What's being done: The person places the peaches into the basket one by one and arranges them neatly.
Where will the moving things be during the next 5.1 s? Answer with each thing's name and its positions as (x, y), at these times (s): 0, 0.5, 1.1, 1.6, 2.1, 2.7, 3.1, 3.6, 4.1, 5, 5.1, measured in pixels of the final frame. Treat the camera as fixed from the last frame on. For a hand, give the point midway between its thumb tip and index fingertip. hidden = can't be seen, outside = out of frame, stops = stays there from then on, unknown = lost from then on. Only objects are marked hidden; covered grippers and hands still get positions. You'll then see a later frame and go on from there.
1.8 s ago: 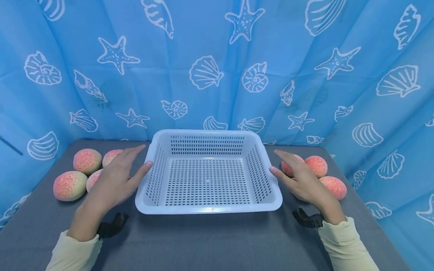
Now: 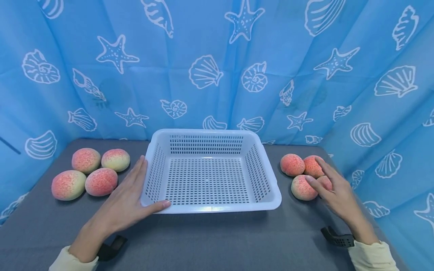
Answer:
pink peach: (327, 185) (327, 185) (330, 188) (332, 187) (335, 170) (270, 136) (213, 130) (179, 141) (174, 157) (178, 161) (176, 161)
right hand: (316, 167) (340, 176) (335, 184) (337, 184) (338, 167) (273, 134) (214, 129) (178, 140) (173, 159) (180, 163) (179, 163)

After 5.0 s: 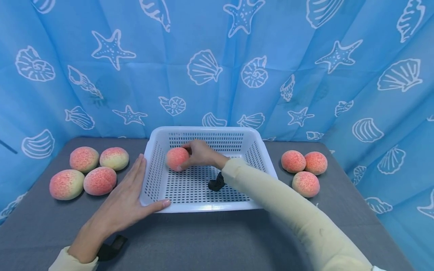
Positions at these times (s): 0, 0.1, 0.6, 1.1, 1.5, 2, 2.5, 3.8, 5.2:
pink peach: (315, 163) (315, 163) (315, 163) (315, 163) (315, 163) (315, 163) (316, 162) (277, 122) (201, 142)
right hand: (180, 161) (178, 161) (186, 152) (238, 131) (298, 136) (331, 154) (324, 162) (285, 123) (207, 142)

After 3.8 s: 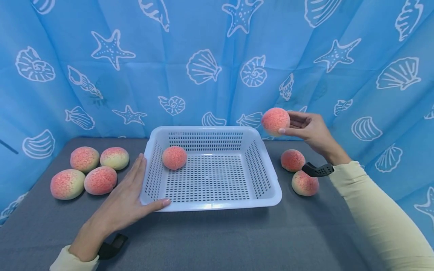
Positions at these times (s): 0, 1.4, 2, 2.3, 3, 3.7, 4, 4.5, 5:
pink peach: (276, 121) (201, 141) (199, 151) (198, 154) stops
right hand: (284, 122) (206, 141) (203, 152) (203, 153) (203, 158) (207, 151) (209, 145) (230, 139) (268, 149)

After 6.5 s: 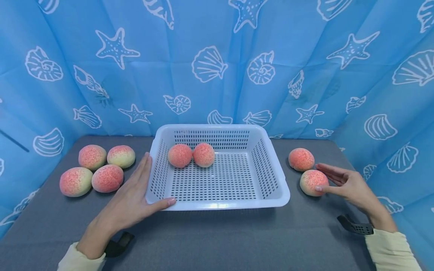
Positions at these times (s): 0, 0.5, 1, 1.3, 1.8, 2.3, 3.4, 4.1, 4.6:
pink and yellow peach: (314, 183) (314, 184) (319, 180) (327, 173) (327, 165) (294, 136) (225, 125) (224, 148) (226, 154)
right hand: (322, 175) (320, 181) (327, 178) (333, 171) (331, 164) (296, 136) (229, 125) (226, 149) (228, 156)

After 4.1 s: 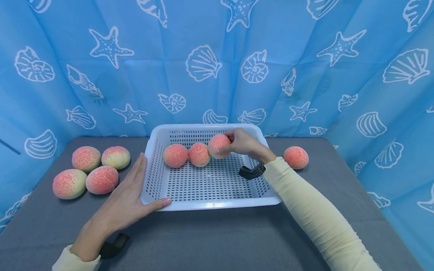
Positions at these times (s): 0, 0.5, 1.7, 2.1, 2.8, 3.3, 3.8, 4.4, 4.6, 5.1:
right hand: (222, 147) (224, 155) (226, 158) (228, 142) (264, 141) (289, 138) (306, 142) (303, 154) (302, 155) (299, 147)

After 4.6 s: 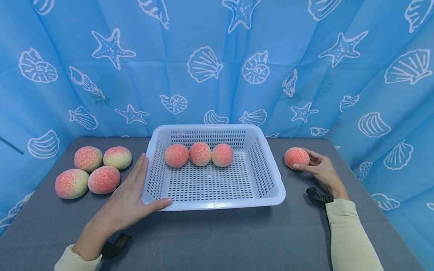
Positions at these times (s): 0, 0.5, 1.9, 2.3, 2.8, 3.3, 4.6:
pink peach: (297, 158) (296, 150) (233, 136) (196, 142) (170, 161) (169, 179) (179, 190)
right hand: (303, 156) (301, 148) (235, 135) (197, 142) (169, 163) (167, 179) (181, 190)

